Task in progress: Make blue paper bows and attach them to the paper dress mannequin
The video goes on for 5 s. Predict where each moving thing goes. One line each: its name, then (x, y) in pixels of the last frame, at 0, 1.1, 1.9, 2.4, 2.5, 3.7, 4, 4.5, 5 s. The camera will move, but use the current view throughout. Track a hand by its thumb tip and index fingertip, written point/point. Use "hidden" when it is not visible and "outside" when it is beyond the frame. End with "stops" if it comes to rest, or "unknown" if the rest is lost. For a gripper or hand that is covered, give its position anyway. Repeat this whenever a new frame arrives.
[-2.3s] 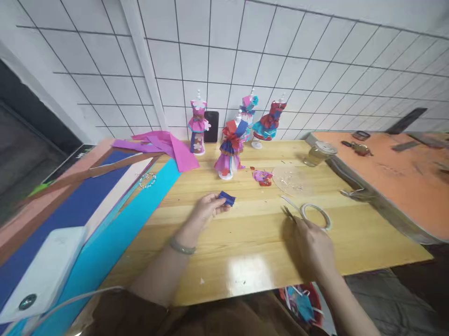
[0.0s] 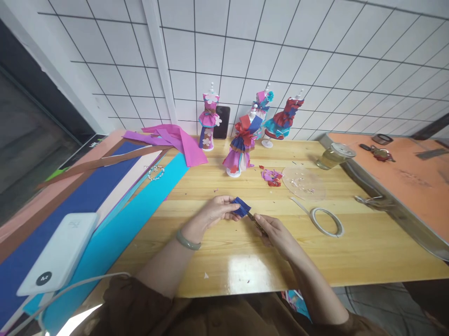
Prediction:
right hand: (256, 215)/(259, 231) (255, 215)/(249, 222) (254, 215)/(254, 226) (254, 214)/(253, 227) (253, 214)/(254, 227) (253, 213)/(253, 227) (253, 213)/(253, 226) (253, 213)/(255, 227) (250, 213)/(248, 224)

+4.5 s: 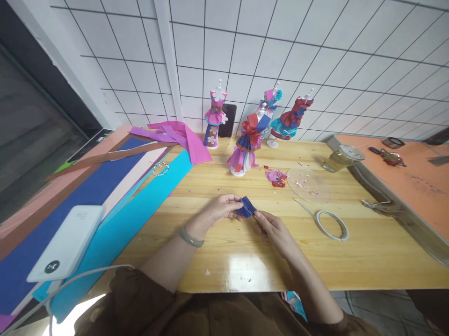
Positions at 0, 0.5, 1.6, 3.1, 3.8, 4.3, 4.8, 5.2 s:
yellow-green thread snips: (257, 219) (254, 219) (252, 218) (267, 206) (275, 210) stops
right hand: (257, 213)/(258, 227) (254, 212)/(251, 224) (249, 208)/(244, 205) (265, 210)/(265, 200) (250, 213)/(246, 206) stops

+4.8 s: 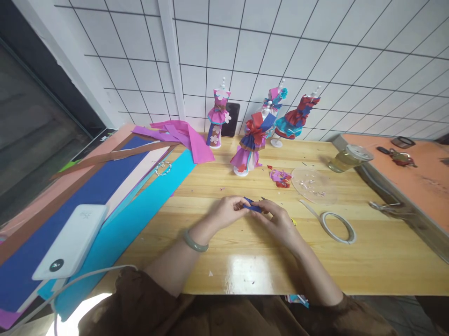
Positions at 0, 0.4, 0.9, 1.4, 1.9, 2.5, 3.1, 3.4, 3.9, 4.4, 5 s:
white tape roll: (338, 227) (338, 227) (338, 227) (338, 227) (338, 227) (338, 227) (338, 227) (338, 227) (345, 212) (287, 207) (285, 219)
blue paper piece for a bow: (252, 206) (251, 206) (251, 207) (250, 206) (252, 208) (249, 208) (246, 198) (246, 198) (241, 191) (245, 195) (248, 200)
left hand: (249, 210)/(251, 207) (250, 210)/(252, 204) (245, 209)/(253, 202) (252, 211)/(255, 202) (248, 211)/(255, 203) (248, 210)/(252, 211) (244, 202)/(245, 201) (244, 201)/(244, 201) (241, 193)/(240, 194) (244, 200)/(247, 197) (244, 204)/(246, 202)
right hand: (255, 212)/(250, 205) (256, 212)/(251, 208) (255, 214)/(251, 204) (257, 213)/(252, 208) (257, 213)/(252, 206) (256, 213)/(252, 210) (307, 207)/(303, 203) (322, 220)/(321, 219) (337, 220)/(346, 212) (275, 224)/(272, 217) (272, 229)/(271, 218)

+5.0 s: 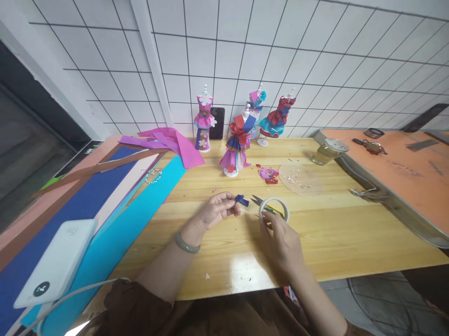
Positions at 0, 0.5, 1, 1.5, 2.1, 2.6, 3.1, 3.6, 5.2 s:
white tape roll: (274, 214) (267, 220) (258, 228) stops
blue paper piece for a bow: (238, 199) (241, 203) (243, 207) (243, 207) (242, 204) (241, 205) (241, 204) (237, 201) (247, 206)
left hand: (234, 203)/(236, 201) (239, 208)/(240, 207) (241, 210)/(242, 210) (241, 210)/(243, 209) (241, 207)/(240, 207) (239, 209)/(242, 209) (238, 208)/(241, 209) (235, 203)/(236, 205) (245, 210)/(246, 211)
right hand: (263, 225)/(261, 214) (250, 217)/(246, 220) (253, 209)/(252, 214) (260, 206)/(254, 210) (244, 220)/(245, 217) (242, 223)/(245, 208) (242, 223)/(242, 210) (242, 219)/(239, 219) (249, 213)/(245, 217)

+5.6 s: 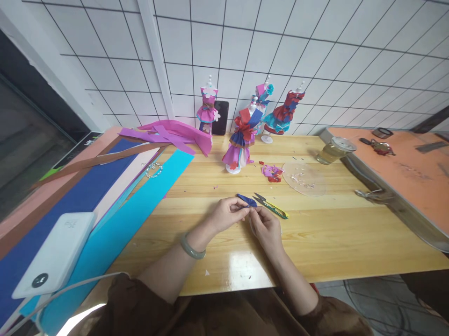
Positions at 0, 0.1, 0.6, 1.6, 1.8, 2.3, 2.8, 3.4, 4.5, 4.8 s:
blue paper piece for a bow: (250, 204) (251, 204) (249, 203) (247, 207) (248, 211) (247, 212) (248, 213) (248, 215) (245, 221) (245, 222)
left hand: (250, 210)/(250, 210) (249, 209)/(249, 210) (247, 204)/(247, 208) (245, 209)/(244, 208) (245, 210)/(244, 210) (244, 212)/(244, 211) (244, 215)/(244, 214) (245, 216)/(246, 215) (243, 220)/(246, 218) (243, 219)/(246, 218)
right hand: (253, 211)/(248, 217) (252, 211)/(248, 218) (249, 210)/(245, 208) (248, 215)/(247, 212) (247, 215)/(246, 206) (246, 215)/(244, 209) (246, 217)/(245, 218) (247, 218)/(247, 219) (245, 222)/(245, 219) (246, 222)/(245, 220)

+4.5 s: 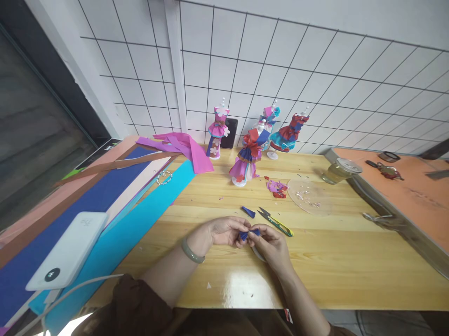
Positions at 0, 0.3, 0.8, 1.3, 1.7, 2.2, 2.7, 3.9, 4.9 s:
white tape roll: (264, 246) (264, 246) (264, 246) (264, 246) (264, 246) (264, 246) (264, 246) (260, 240) (257, 237)
blue paper piece for a bow: (250, 234) (251, 235) (252, 233) (259, 227) (257, 224) (256, 223) (255, 220) (251, 212) (249, 211)
left hand: (249, 233)/(251, 231) (248, 232)/(252, 231) (249, 223)/(252, 227) (252, 217)/(253, 225) (258, 231)/(257, 223) (253, 226)/(256, 223) (249, 222)/(252, 224) (249, 214)/(248, 216) (245, 213)/(245, 215)
right hand: (250, 235)/(250, 232) (251, 235)/(250, 232) (254, 232)/(254, 231) (262, 226)/(260, 227) (260, 225)/(259, 225) (257, 225)/(256, 224) (255, 227)/(252, 218) (256, 230)/(261, 206) (259, 227)/(258, 213)

